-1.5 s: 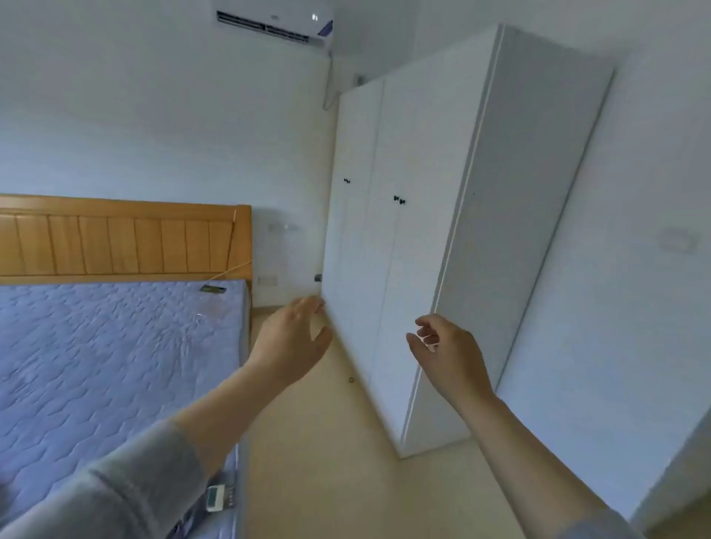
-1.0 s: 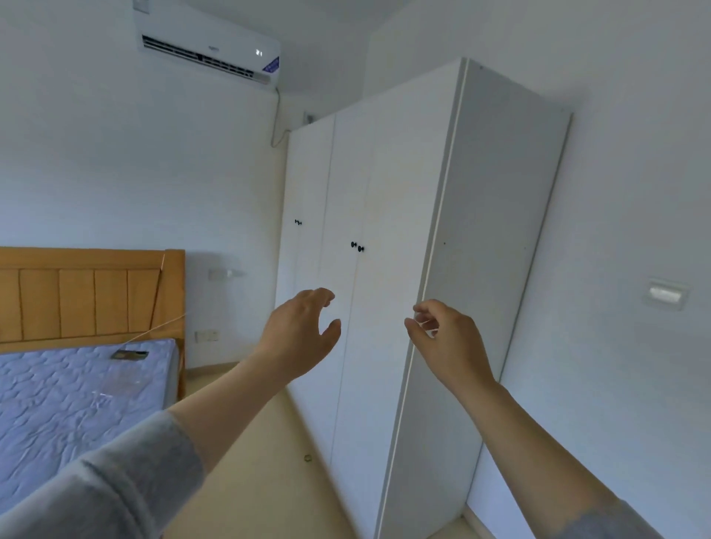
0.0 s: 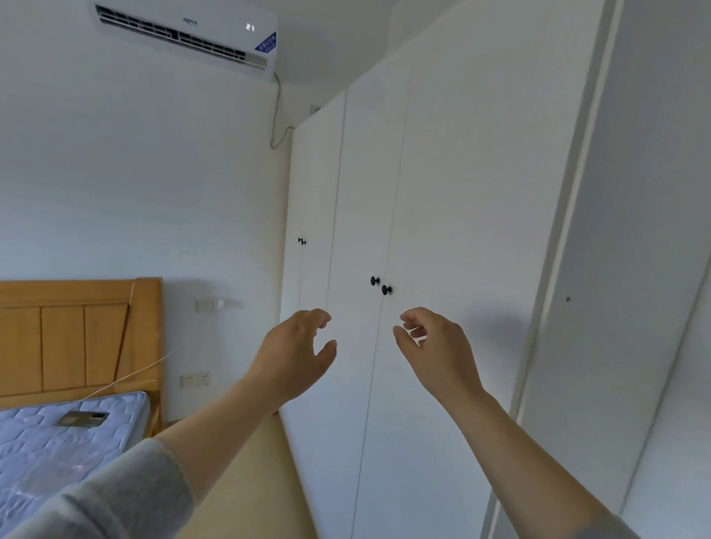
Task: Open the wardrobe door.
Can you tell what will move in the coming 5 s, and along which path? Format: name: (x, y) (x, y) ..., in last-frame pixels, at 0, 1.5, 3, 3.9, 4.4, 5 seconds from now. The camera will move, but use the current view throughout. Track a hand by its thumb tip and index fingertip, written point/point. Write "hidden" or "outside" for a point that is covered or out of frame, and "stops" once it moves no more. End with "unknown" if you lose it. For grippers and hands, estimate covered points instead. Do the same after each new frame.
white wardrobe door with black knob: (461, 267) (447, 277) (384, 268) (386, 283) (346, 287) (310, 331)
left hand: (332, 338)/(329, 316) (372, 292)/(379, 268) (346, 250)/(342, 247) (348, 281)/(352, 281) (343, 323)/(351, 324) (318, 363)/(328, 363)
right hand: (398, 327)/(400, 321) (378, 293)/(383, 286) (338, 299)/(361, 286) (349, 320)/(365, 302) (309, 333)/(338, 314) (270, 399)/(273, 384)

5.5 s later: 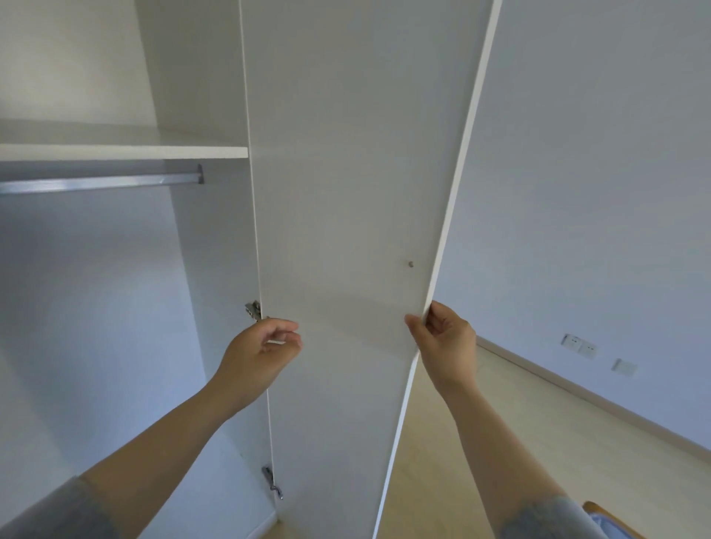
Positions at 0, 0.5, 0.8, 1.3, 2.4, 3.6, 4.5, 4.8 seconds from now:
left hand: (299, 338)/(302, 326) (274, 359)/(281, 343) (155, 357)/(156, 336) outside outside outside unknown
right hand: (411, 319)/(426, 335) (393, 320)/(396, 306) (265, 319)/(255, 310) (90, 303)/(63, 294) outside outside unknown

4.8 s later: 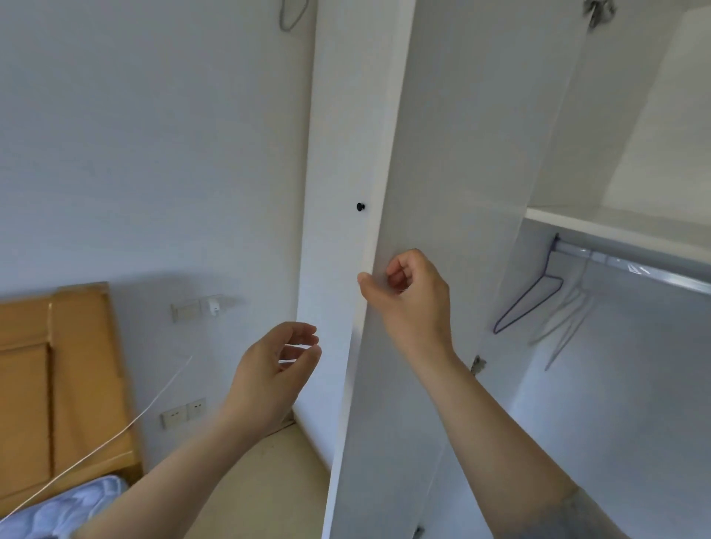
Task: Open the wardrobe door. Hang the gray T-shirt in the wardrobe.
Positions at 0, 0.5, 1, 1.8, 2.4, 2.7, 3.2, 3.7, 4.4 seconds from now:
white wardrobe door with black knob: (444, 239) (427, 246) (457, 264) (457, 264) hidden hidden hidden hidden hidden
left hand: (313, 345)/(318, 331) (296, 332)/(302, 316) (477, 350)/(489, 333) outside unknown
right hand: (363, 276)/(388, 279) (342, 264)/(363, 266) (565, 344)/(565, 336) outside unknown

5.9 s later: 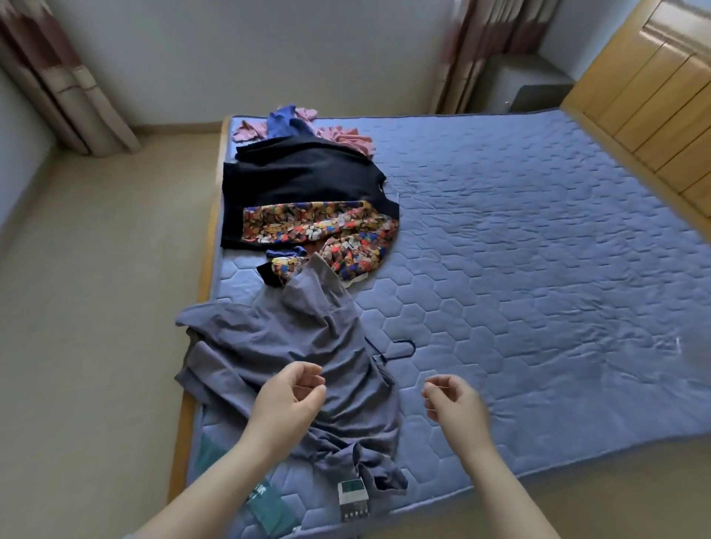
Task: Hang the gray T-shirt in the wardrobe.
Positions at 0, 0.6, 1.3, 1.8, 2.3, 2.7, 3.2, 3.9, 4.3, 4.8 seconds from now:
gray T-shirt on a hanger: (306, 356) (306, 356) (297, 364) (300, 365) (300, 369) (303, 368) (312, 353) (333, 355) (333, 393) (607, 435)
left hand: (321, 389)/(325, 375) (342, 394)/(336, 386) (343, 409)/(344, 410) (323, 430)/(322, 428) (324, 427)/(324, 426) (324, 406)/(322, 407) (308, 324)/(309, 317) (193, 194)/(196, 196) (240, 144)/(212, 182) (681, 152)/(595, 206)
right hand: (425, 387)/(424, 388) (395, 398)/(396, 395) (377, 417)/(384, 411) (386, 393)/(394, 394) (373, 385)/(373, 396) (374, 373)/(378, 391) (359, 326)/(376, 349) (450, 271)/(528, 345) (587, 257)/(609, 311) outside

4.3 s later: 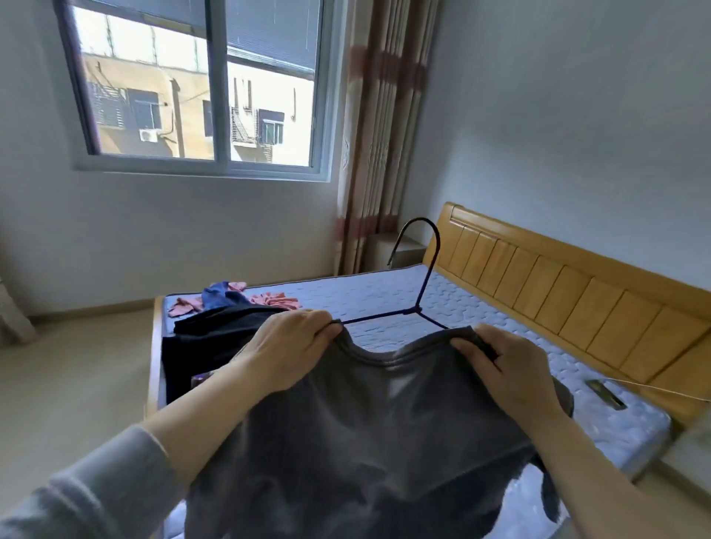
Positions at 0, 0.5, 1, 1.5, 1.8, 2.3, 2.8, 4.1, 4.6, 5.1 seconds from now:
gray T-shirt on a hanger: (378, 445) (499, 422) (687, 453) outside outside outside outside hidden hidden outside
left hand: (338, 320)/(321, 336) (471, 303)/(456, 322) (669, 328)/(649, 342) outside outside outside outside outside outside outside
right hand: (458, 336)/(471, 353) (600, 343)/(599, 335) outside outside outside outside unknown

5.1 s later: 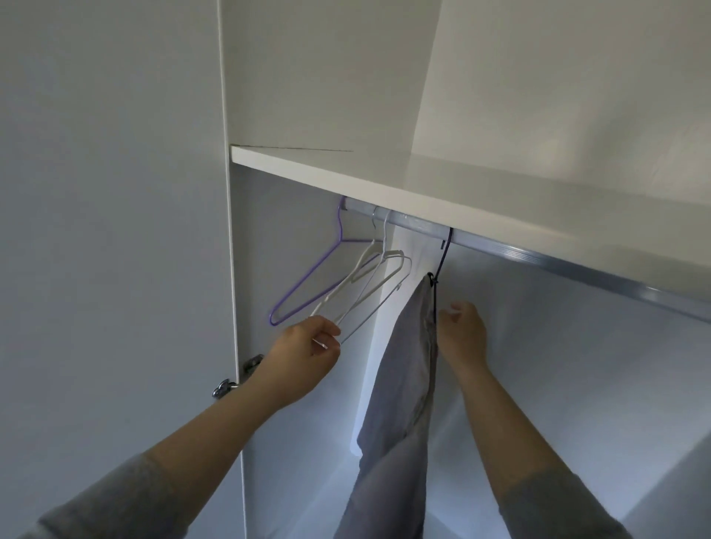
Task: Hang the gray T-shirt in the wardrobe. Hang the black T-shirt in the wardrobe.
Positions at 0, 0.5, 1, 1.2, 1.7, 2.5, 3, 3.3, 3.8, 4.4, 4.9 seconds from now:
left hand: (331, 345)/(337, 335) (414, 439)/(422, 425) unknown
right hand: (445, 312)/(448, 305) (545, 496)/(568, 477) unknown

